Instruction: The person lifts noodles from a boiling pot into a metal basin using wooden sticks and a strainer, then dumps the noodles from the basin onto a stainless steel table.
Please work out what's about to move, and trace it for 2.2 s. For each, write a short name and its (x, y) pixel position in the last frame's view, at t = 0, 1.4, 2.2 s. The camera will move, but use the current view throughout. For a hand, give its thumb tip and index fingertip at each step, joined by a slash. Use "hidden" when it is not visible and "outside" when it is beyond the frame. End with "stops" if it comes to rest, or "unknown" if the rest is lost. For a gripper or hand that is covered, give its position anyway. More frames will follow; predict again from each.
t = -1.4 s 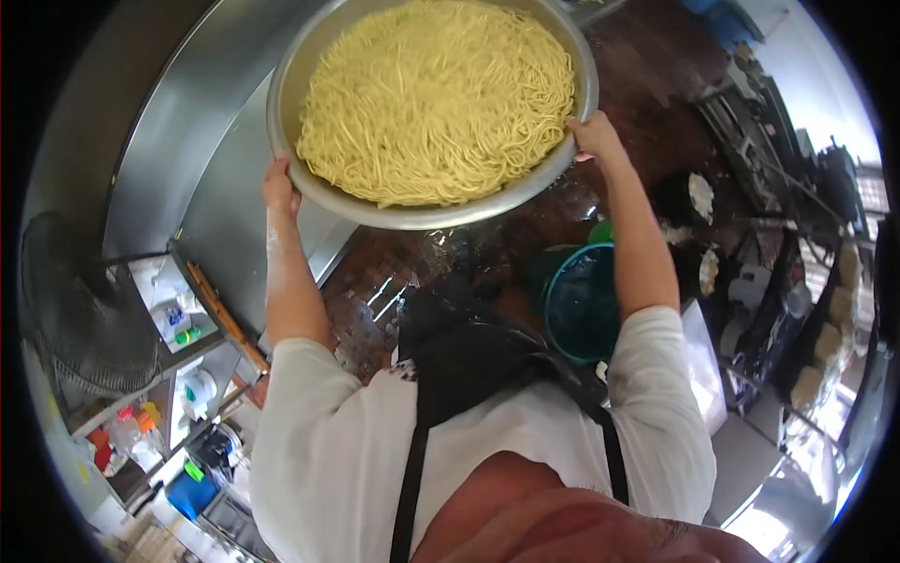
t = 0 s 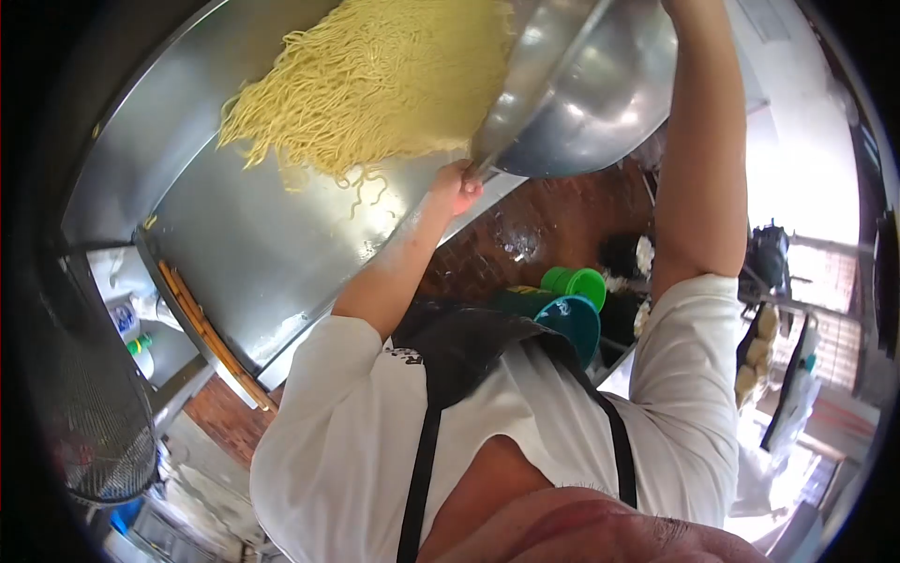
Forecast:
large metal basin: (577, 77) (638, 394) hidden
left hand: (467, 163)/(478, 162) (643, 333)/(653, 317) (257, 372)/(241, 375)
right hand: outside (612, 455)/(604, 460) (467, 230)/(455, 213)

